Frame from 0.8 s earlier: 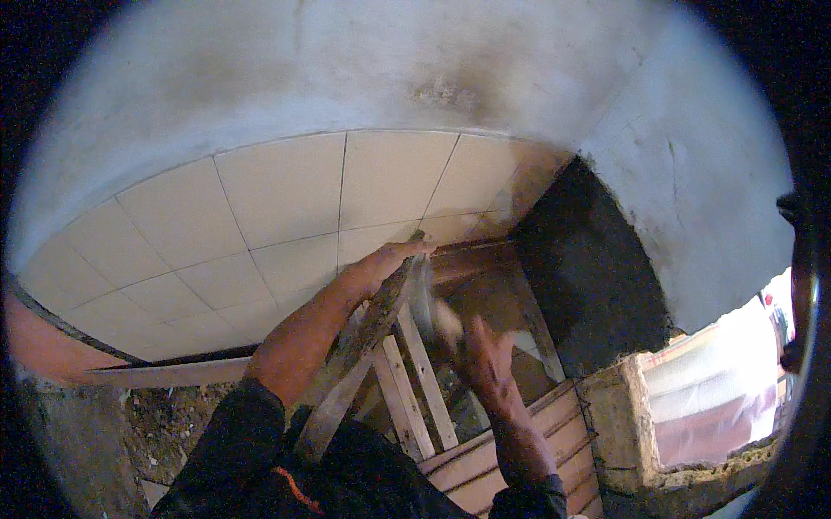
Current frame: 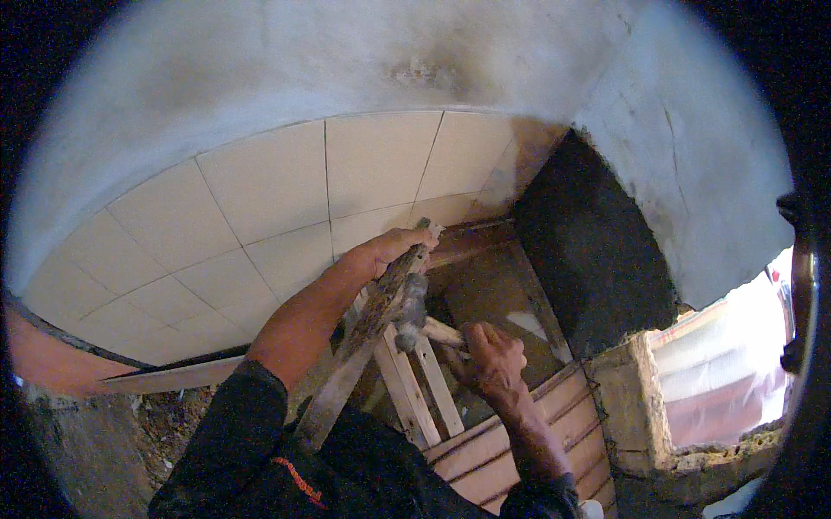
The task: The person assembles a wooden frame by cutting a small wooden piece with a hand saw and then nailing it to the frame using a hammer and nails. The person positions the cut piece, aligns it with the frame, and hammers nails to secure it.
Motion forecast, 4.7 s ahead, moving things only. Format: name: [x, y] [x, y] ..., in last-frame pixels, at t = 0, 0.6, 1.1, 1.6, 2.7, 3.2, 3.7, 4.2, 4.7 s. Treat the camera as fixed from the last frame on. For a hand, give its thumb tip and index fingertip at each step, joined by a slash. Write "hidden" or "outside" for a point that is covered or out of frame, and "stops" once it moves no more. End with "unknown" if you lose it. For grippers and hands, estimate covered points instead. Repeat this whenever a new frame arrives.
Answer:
weathered wooden board: [371, 324] [375, 335] [378, 334] [382, 331] [373, 338] [369, 346] [380, 354] stops
ball-peen hammer with wooden handle: [438, 331] [434, 359] [447, 340] [441, 342] [435, 412] [474, 332] [498, 328] [497, 338] [488, 344]
left hand: [434, 241]/[431, 251] [442, 253]/[438, 266] [448, 250]/[444, 261] [447, 252]/[447, 261] [434, 262]/[432, 272] [422, 251]/[428, 269] [435, 266]/[435, 284] [440, 275]/[441, 299] [453, 285]/[452, 314]
right hand: [446, 352]/[465, 340] [459, 363]/[470, 354] [465, 353]/[487, 342] [456, 359]/[478, 347] [456, 372]/[465, 359] [472, 352]/[485, 346] [483, 341]/[482, 344] [484, 351]/[490, 353] [489, 353]/[484, 359]

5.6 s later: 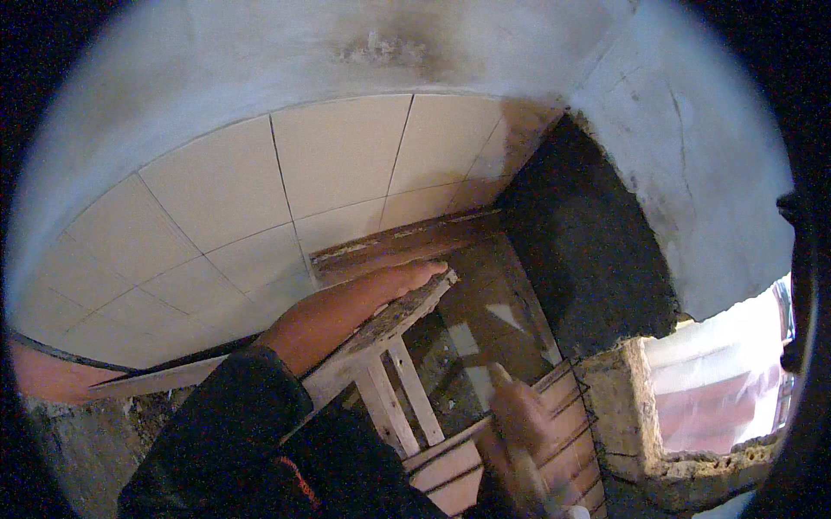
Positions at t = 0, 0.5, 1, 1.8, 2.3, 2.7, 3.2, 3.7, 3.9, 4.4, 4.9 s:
weathered wooden board: [365, 345] [405, 286] [428, 286] [454, 366] [433, 443] [519, 461] [510, 335] [459, 341] [442, 339] [503, 361] [547, 403]
ball-peen hammer with wooden handle: [522, 467] [493, 377] [482, 379] [576, 353] [497, 433] [576, 478] [535, 437] [497, 421] [528, 434] [463, 461] [473, 453]
left hand: [445, 261]/[446, 278] [469, 250]/[461, 254] [470, 296]/[466, 242] [463, 390]/[483, 338] [491, 460]/[462, 439] [519, 495]/[519, 463] [625, 316]/[595, 342] [578, 338]/[554, 365] [560, 341]/[535, 362] [561, 396]/[602, 359] [520, 431]/[591, 413]
right hand: [486, 372]/[493, 366] [481, 384]/[477, 388] [458, 384]/[457, 379] [527, 349]/[525, 338] [472, 445]/[483, 431] [549, 468]/[537, 465] [523, 438]/[541, 437] [502, 424]/[519, 434] [509, 435]/[528, 446] [449, 460]/[457, 458] [461, 450]/[463, 453]

